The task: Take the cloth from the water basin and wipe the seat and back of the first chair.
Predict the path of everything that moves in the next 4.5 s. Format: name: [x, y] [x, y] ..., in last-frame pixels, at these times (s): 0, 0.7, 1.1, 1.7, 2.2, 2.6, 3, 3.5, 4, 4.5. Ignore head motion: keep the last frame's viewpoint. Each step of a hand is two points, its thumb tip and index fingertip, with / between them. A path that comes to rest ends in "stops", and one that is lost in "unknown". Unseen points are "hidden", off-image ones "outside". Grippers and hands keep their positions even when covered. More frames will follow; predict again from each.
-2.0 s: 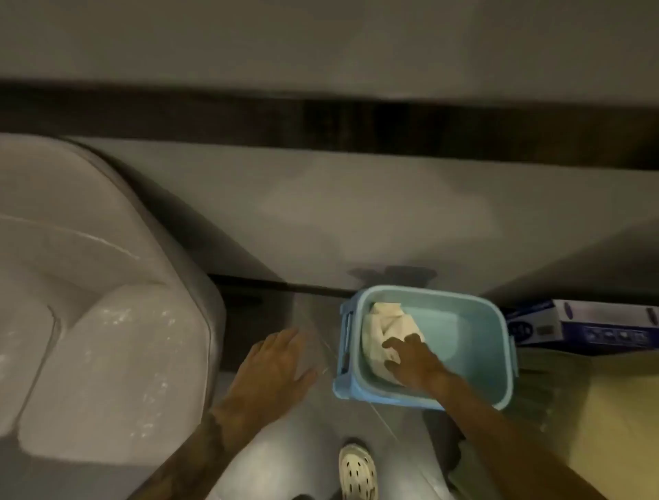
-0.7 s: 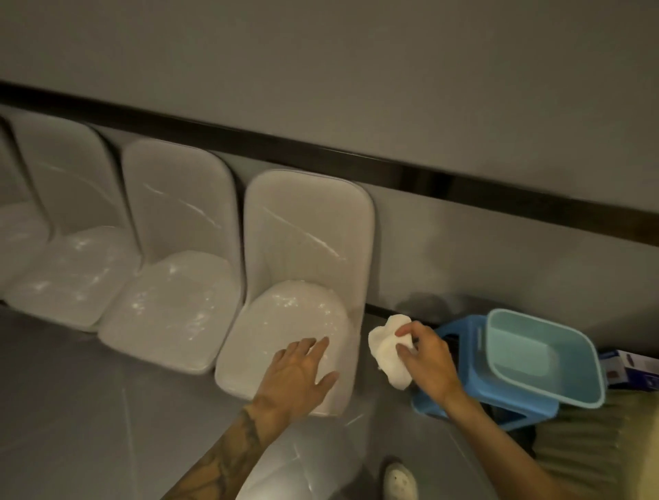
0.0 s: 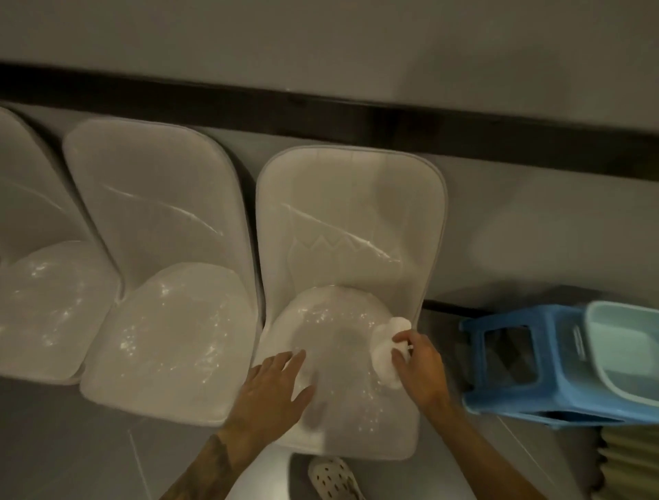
white cloth: [389, 350] [371, 347] [371, 344] [376, 339] [360, 344] [355, 344] [353, 338] [361, 334] [356, 331] [349, 337]
left hand: [321, 383]/[303, 345] [289, 348]/[286, 330] [290, 340]/[289, 325] [289, 343]/[289, 327] [288, 342]/[288, 328] [288, 342]/[288, 327] [287, 341]/[287, 328] [286, 341]/[288, 328] stops
right hand: [394, 353]/[395, 342] [367, 346]/[374, 330] [370, 336]/[376, 324] [379, 327]/[382, 329] [356, 329]/[365, 328] [350, 325]/[362, 324] [355, 318]/[359, 322] [365, 317]/[373, 316] [359, 321]/[365, 325] [346, 337]/[354, 329]

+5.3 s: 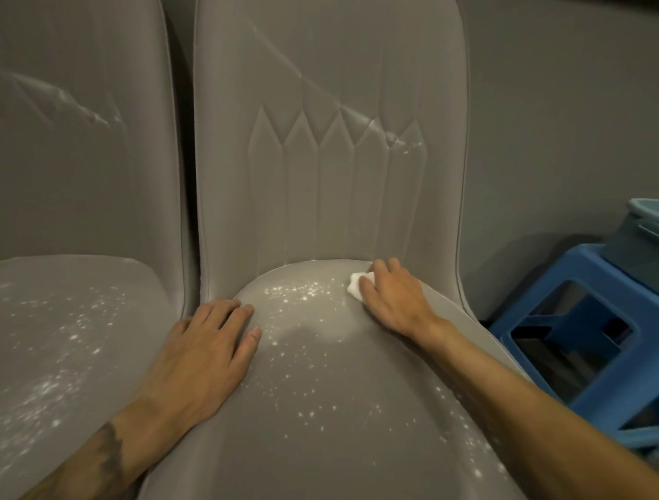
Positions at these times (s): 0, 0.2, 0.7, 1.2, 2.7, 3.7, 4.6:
white cloth: [361, 286] [380, 288] [375, 279] [355, 278] [354, 271] [288, 295] [294, 280]
left hand: [253, 330]/[249, 315] [255, 330]/[251, 315] [255, 331]/[250, 315] [254, 331]/[250, 312] [255, 329]/[252, 311] [248, 329]/[251, 315] [215, 333]/[218, 336]
right hand: [363, 279]/[372, 280] [379, 285]/[388, 282] [380, 274]/[389, 273] [351, 274]/[356, 271] [344, 265]/[358, 268] [267, 297]/[276, 291] [265, 281]/[277, 279]

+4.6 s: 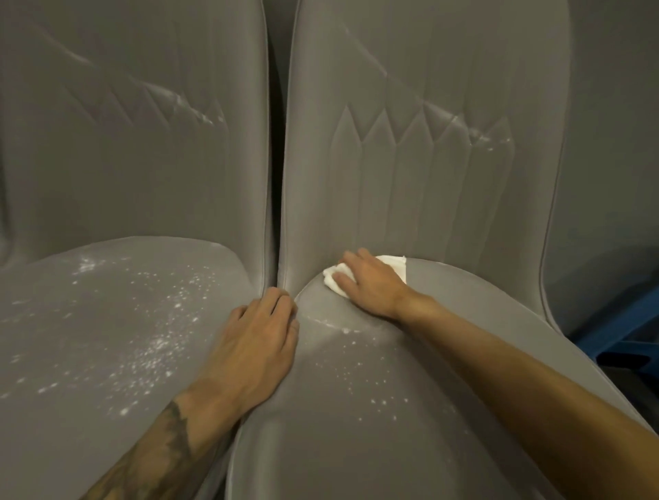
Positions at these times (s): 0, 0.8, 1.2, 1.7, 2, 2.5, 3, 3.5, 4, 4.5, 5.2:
white cloth: [362, 274] [415, 297] [443, 308] [505, 331] [517, 339] [534, 381] [558, 385] [596, 436] [568, 467] [586, 494] [558, 406]
left hand: [293, 315]/[294, 319] [302, 327]/[295, 324] [299, 333]/[294, 323] [302, 330]/[291, 329] [305, 335]/[297, 315] [305, 343]/[295, 322] stops
right hand: [336, 272]/[346, 272] [389, 292]/[395, 286] [415, 299]/[422, 292] [481, 324]/[487, 316] [506, 333]/[509, 327] [508, 377]/[507, 366] [540, 376]/[540, 368] [558, 414]/[558, 407] [524, 444]/[521, 432] [531, 454]/[528, 446] [523, 379]/[528, 372]

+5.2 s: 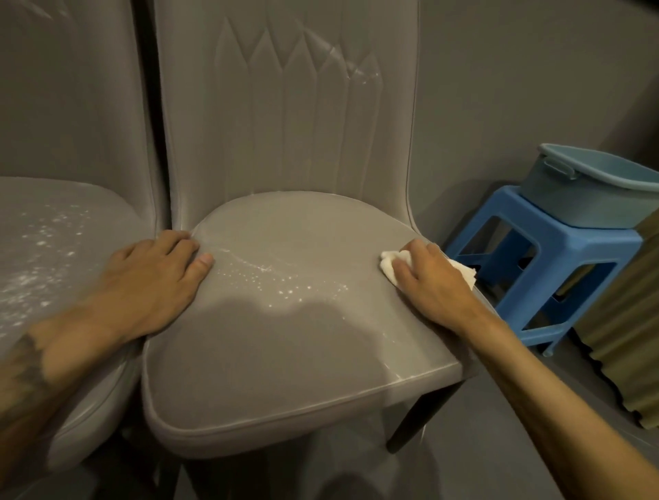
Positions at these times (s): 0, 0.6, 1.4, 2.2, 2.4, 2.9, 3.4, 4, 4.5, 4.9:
white cloth: [416, 272] [356, 267] [326, 252] [287, 233] [290, 236] [294, 222] [262, 211] [219, 233] [224, 221] [230, 229]
left hand: [209, 255]/[197, 249] [206, 254]/[198, 249] [206, 256]/[199, 245] [202, 263]/[193, 263] [190, 274]/[184, 260] [203, 260]/[194, 260] [178, 259]/[173, 243] [163, 266]/[166, 262] [158, 268]/[164, 262] [154, 267]/[163, 262]
right hand: [393, 258]/[398, 256] [334, 264]/[338, 257] [304, 248]/[309, 242] [261, 230]/[268, 225] [268, 235]/[273, 230] [270, 217]/[277, 216] [235, 207]/[249, 210] [194, 237]/[207, 237] [198, 223]/[214, 223] [201, 233]/[214, 231]

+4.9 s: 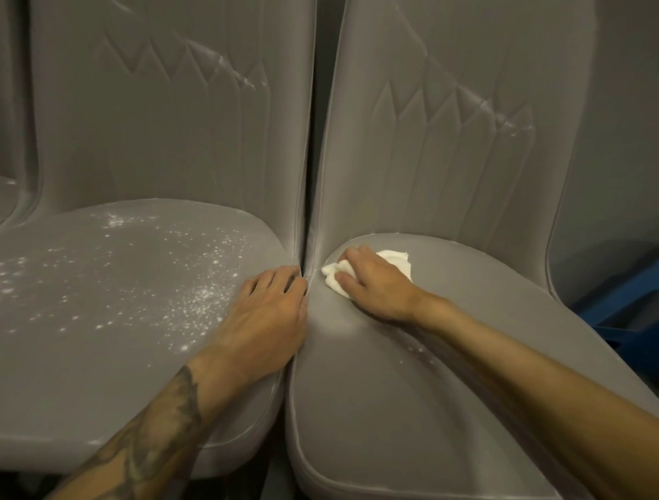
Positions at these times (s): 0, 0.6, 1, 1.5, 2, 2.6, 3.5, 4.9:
white cloth: [362, 271] [377, 322] [402, 341] [451, 338] [508, 355] [496, 404] [395, 409] [343, 273]
left hand: [299, 299]/[301, 292] [300, 297]/[302, 292] [307, 296]/[304, 292] [306, 296]/[297, 297] [305, 298]/[301, 293] [309, 298]/[297, 298] [311, 297]/[304, 296] [273, 309]/[282, 299]
right hand: [337, 272]/[347, 271] [356, 333]/[356, 322] [376, 348]/[377, 338] [427, 335]/[430, 328] [472, 337]/[474, 332] [449, 391]/[442, 377] [345, 416]/[343, 399] [310, 268]/[320, 267]

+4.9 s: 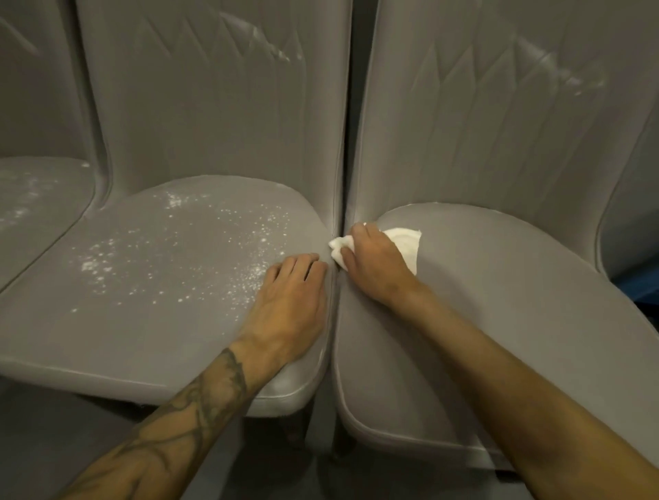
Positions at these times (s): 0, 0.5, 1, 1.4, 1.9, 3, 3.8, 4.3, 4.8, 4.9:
white cloth: [379, 250] [380, 270] [379, 318] [382, 365] [402, 409] [464, 426] [622, 462] outside outside outside
left hand: [316, 285]/[324, 276] [317, 297]/[316, 277] [317, 301]/[318, 279] [312, 291]/[316, 275] [315, 291]/[317, 278] [361, 313]/[347, 306] [343, 307]/[326, 300] [345, 306]/[332, 292] stops
right hand: [348, 246]/[357, 245] [342, 258]/[354, 263] [331, 316]/[345, 319] [337, 365]/[341, 358] [351, 385]/[362, 398] [406, 423]/[408, 430] [563, 441]/[572, 447] outside outside outside

